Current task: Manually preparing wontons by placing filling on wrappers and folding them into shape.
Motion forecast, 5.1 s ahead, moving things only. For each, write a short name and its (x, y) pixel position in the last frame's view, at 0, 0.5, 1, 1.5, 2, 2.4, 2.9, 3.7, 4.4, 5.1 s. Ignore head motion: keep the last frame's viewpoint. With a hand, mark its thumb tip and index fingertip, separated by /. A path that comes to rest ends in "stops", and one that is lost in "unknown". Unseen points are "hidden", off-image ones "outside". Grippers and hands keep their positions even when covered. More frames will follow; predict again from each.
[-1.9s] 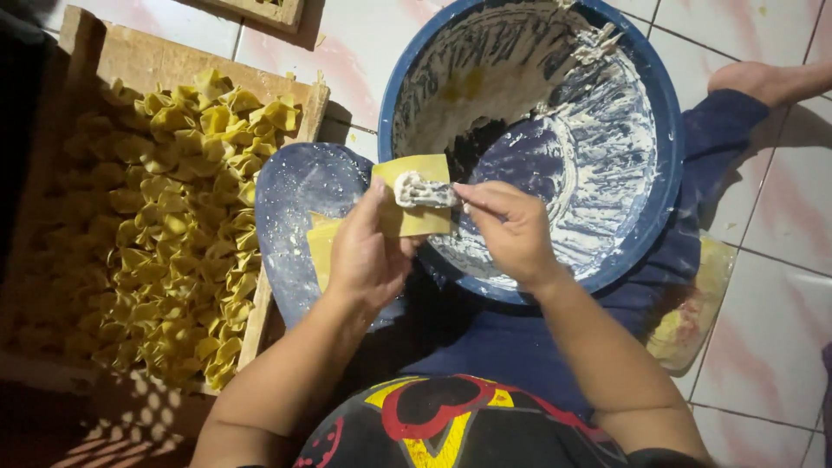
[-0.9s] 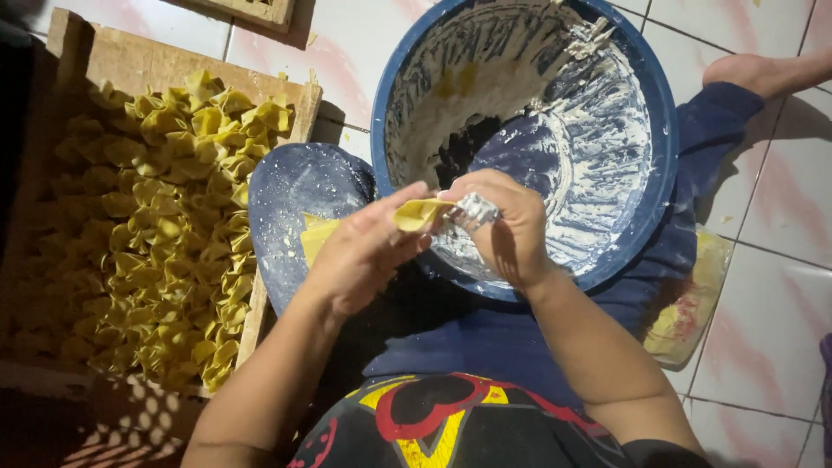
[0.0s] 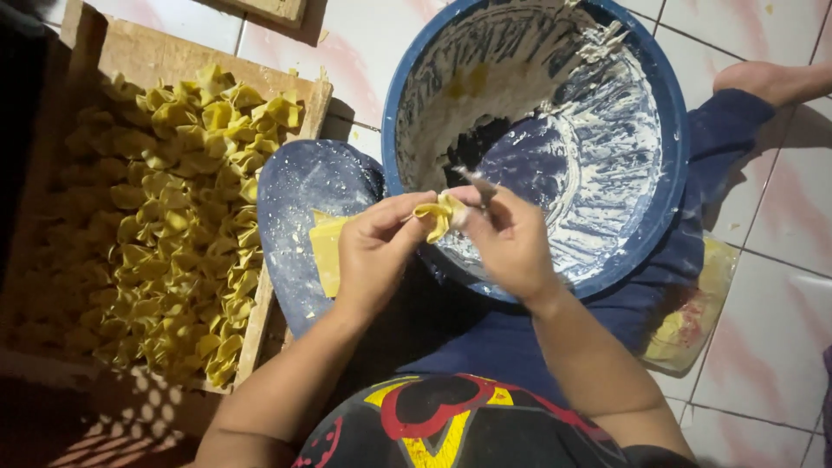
metal fork: (481, 186) (448, 230) (491, 192) (506, 145) (499, 133) (486, 150) (483, 163) (448, 200) (485, 224) (481, 187)
yellow wonton wrapper: (328, 252) (328, 252) (328, 252) (328, 252) (341, 248) (337, 246) (306, 213) (388, 201) (413, 227) (419, 225)
left hand: (436, 221)/(433, 198) (433, 241)/(434, 201) (163, 116)/(140, 95) (346, 293)/(349, 269) (361, 282)/(360, 276) (362, 284)/(368, 278) (276, 200)/(293, 192) (341, 171)/(393, 173) (408, 225)/(427, 201) (419, 224)/(420, 203)
right hand: (454, 215)/(447, 196) (440, 219)/(432, 219) (478, 214)/(472, 195) (527, 169)/(522, 161) (513, 154)/(505, 148) (505, 166)/(497, 165) (504, 185)/(487, 173) (443, 222)/(446, 204) (445, 216)/(438, 211) (448, 218)/(448, 208)

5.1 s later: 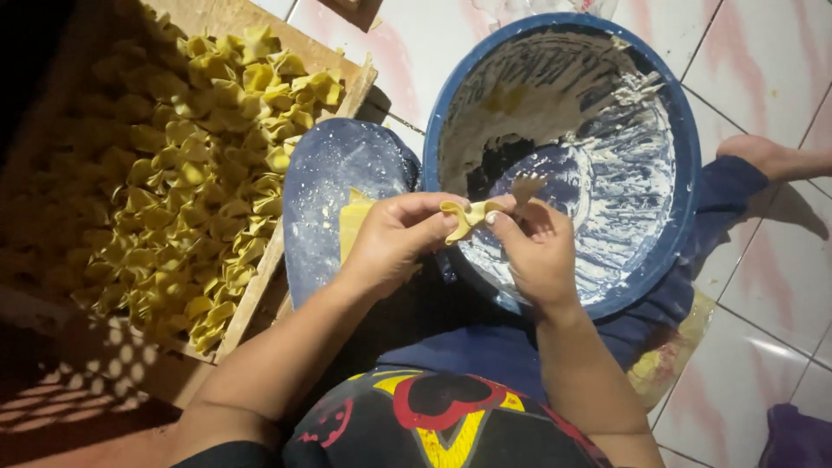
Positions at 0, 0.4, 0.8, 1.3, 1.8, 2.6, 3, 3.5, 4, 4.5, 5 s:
metal fork: (524, 194) (487, 219) (451, 221) (496, 182) (503, 180) (513, 170) (505, 172) (478, 199) (485, 203) (471, 216) (503, 209)
yellow wonton wrapper: (354, 226) (354, 226) (354, 226) (354, 226) (391, 222) (413, 211) (383, 177) (447, 190) (452, 196) (479, 208) (489, 217)
left hand: (459, 219)/(460, 198) (460, 229)/(474, 197) (448, 234)/(457, 195) (191, 84)/(125, 28) (394, 273)/(391, 265) (337, 208)/(341, 212) (346, 167)/(360, 160) (390, 175)/(417, 172) (398, 165)/(435, 160) (440, 184)/(462, 186) (446, 214)/(462, 193)
right hand: (485, 218)/(486, 208) (475, 219)/(477, 218) (461, 217)/(454, 218) (515, 210)/(502, 193) (525, 193)/(517, 190) (524, 183)/(517, 180) (523, 190)/(512, 183) (503, 213)/(493, 200) (474, 221)/(490, 194) (464, 215)/(473, 207) (478, 209)/(481, 218)

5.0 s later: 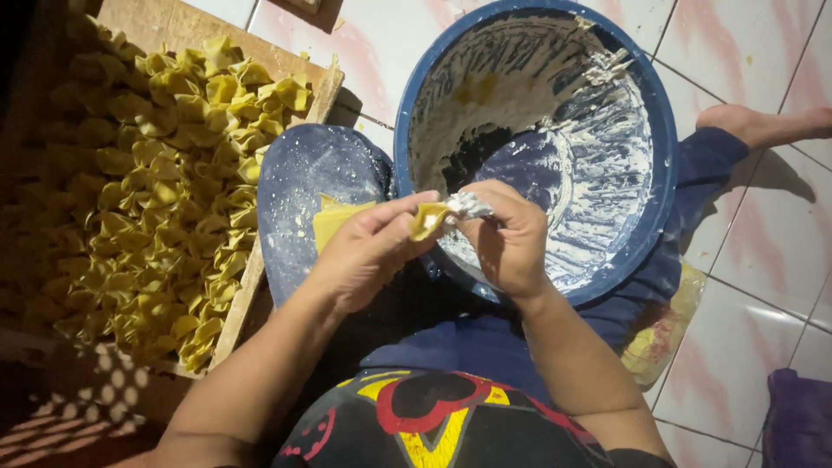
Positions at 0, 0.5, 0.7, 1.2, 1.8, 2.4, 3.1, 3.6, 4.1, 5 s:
metal fork: (471, 207) (445, 241) (450, 224) (473, 187) (444, 191) (497, 166) (489, 138) (491, 163) (478, 174) (502, 211)
yellow wonton wrapper: (430, 220) (426, 216) (419, 226) (439, 213) (403, 206) hidden hidden hidden hidden hidden
yellow wonton wrapper: (334, 225) (334, 225) (334, 225) (334, 225) (334, 225) (334, 225) (359, 222) (323, 212) (350, 196) (435, 199)
left hand: (415, 217)/(432, 194) (438, 225)/(434, 208) (426, 221)/(429, 205) (432, 220)/(430, 197) (392, 217)/(397, 188) (302, 204)/(307, 188) (351, 251)/(349, 250) (281, 206)/(301, 187) (326, 193)/(338, 191) (390, 162)/(421, 156)
right hand: (446, 209)/(450, 218) (434, 231)/(431, 225) (443, 217)/(441, 207) (445, 220)/(445, 203) (452, 221)/(444, 206) (522, 185)/(514, 177) (514, 161)/(502, 151) (503, 177)/(492, 170) (495, 189)/(480, 181) (497, 233)/(497, 213)

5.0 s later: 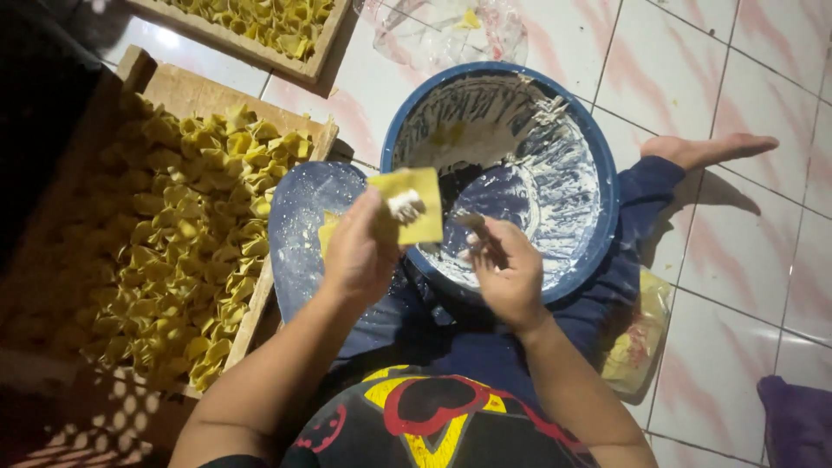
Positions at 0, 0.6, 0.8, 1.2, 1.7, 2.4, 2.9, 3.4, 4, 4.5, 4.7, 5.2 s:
metal fork: (473, 224) (503, 254) (513, 253) (469, 272) (473, 225) (437, 245) (441, 238) (443, 241) (439, 242) (437, 242) (455, 218) (360, 223)
yellow wonton wrapper: (407, 207) (448, 254) (453, 255) (442, 263) (450, 239) (411, 252) (220, 209) hidden hidden hidden hidden hidden
left hand: (372, 187)/(400, 181) (430, 226)/(454, 213) (437, 249)/(452, 229) (442, 259)/(447, 240) (442, 246)/(444, 228) (409, 270)/(419, 240) (227, 205)/(227, 200) (246, 191)/(241, 175) (363, 270)/(363, 265) (368, 270)/(363, 264) (341, 247)/(342, 245) (339, 243)/(343, 246)
right hand: (471, 244)/(469, 225) (465, 245)/(467, 238) (463, 244)/(468, 238) (448, 261)/(450, 242) (456, 245)/(457, 247) (440, 249)/(435, 252) (454, 253)/(456, 246) (452, 255)/(453, 246) (450, 255)/(450, 247) (449, 256)/(449, 248) (455, 232)/(455, 226) (358, 247)/(356, 250)

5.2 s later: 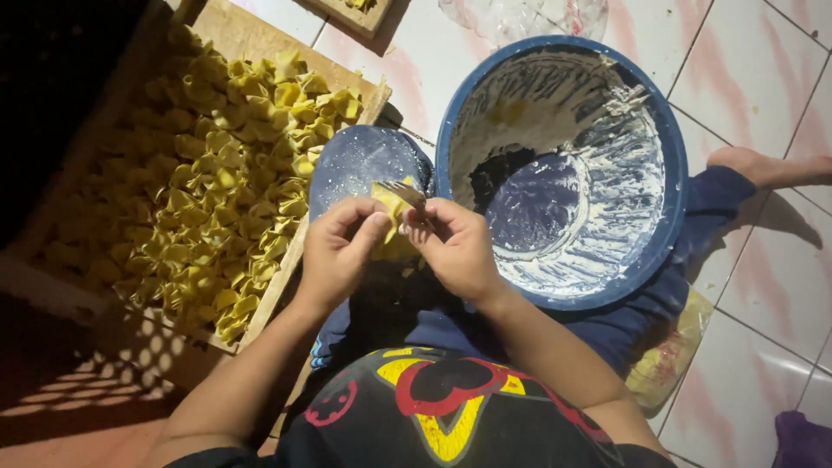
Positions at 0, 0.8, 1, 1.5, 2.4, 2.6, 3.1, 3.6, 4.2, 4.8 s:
metal fork: (411, 198) (415, 198) (412, 207) (409, 210) (419, 203) (547, 156) (559, 161) (499, 170) (495, 202) (481, 246)
yellow wonton wrapper: (391, 208) (386, 209) (386, 210) (394, 210) (337, 188) (343, 198) (374, 205) (407, 183) (424, 182) (467, 229)
yellow wonton wrapper: hidden hidden hidden hidden (434, 211) (395, 218) stops
left hand: (387, 215)/(390, 219) (395, 226)/(400, 228) (398, 227)/(402, 236) (403, 233)/(409, 237) (295, 182)/(319, 164) (320, 199)/(329, 177) (335, 192)/(364, 176) (378, 165)/(395, 167) (388, 164)/(416, 162) (456, 190)/(480, 187)
right hand: (405, 223)/(403, 225) (401, 224)/(401, 237) (405, 227)/(409, 239) (416, 231)/(417, 240) (430, 232)/(425, 209) (546, 183)/(538, 171) (563, 186)/(562, 182) (517, 194)/(506, 178) (506, 226)/(503, 207) (480, 230)/(477, 221)

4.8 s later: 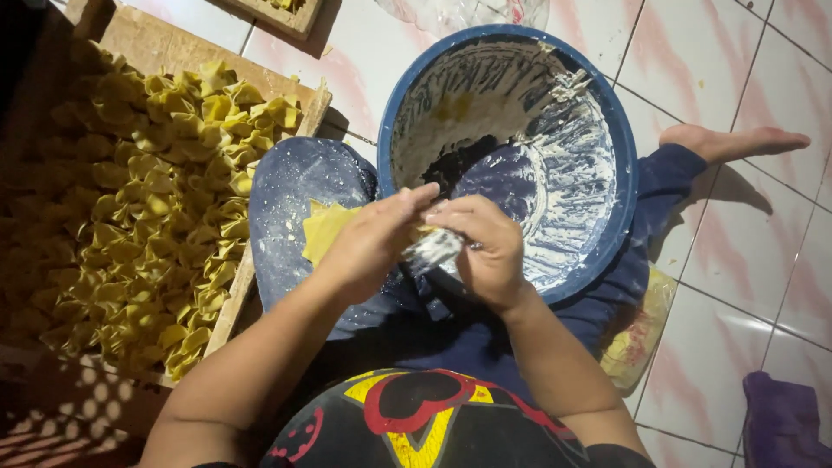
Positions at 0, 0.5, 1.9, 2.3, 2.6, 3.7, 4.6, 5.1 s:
metal fork: (435, 248) (453, 246) (455, 186) (508, 172) (537, 148) (417, 211) (437, 209) (407, 238)
yellow wonton wrapper: (422, 231) (429, 230) (313, 157) hidden hidden hidden hidden hidden
yellow wonton wrapper: (329, 231) (329, 231) (329, 231) (329, 231) (346, 225) (380, 200) (381, 222) (378, 223)
left hand: (406, 194)/(433, 187) (427, 229)/(431, 210) (311, 168)/(312, 152) (179, 110)/(146, 79) (364, 267)/(367, 250) (347, 184)/(375, 179) (379, 195)/(406, 189) (412, 238)/(414, 211)
right hand: (432, 233)/(430, 223) (428, 238)/(428, 223) (462, 220)/(449, 201) (524, 195)/(514, 196) (545, 172)/(546, 170) (446, 232)/(433, 213) (421, 218)/(423, 222) (409, 229)/(415, 229)

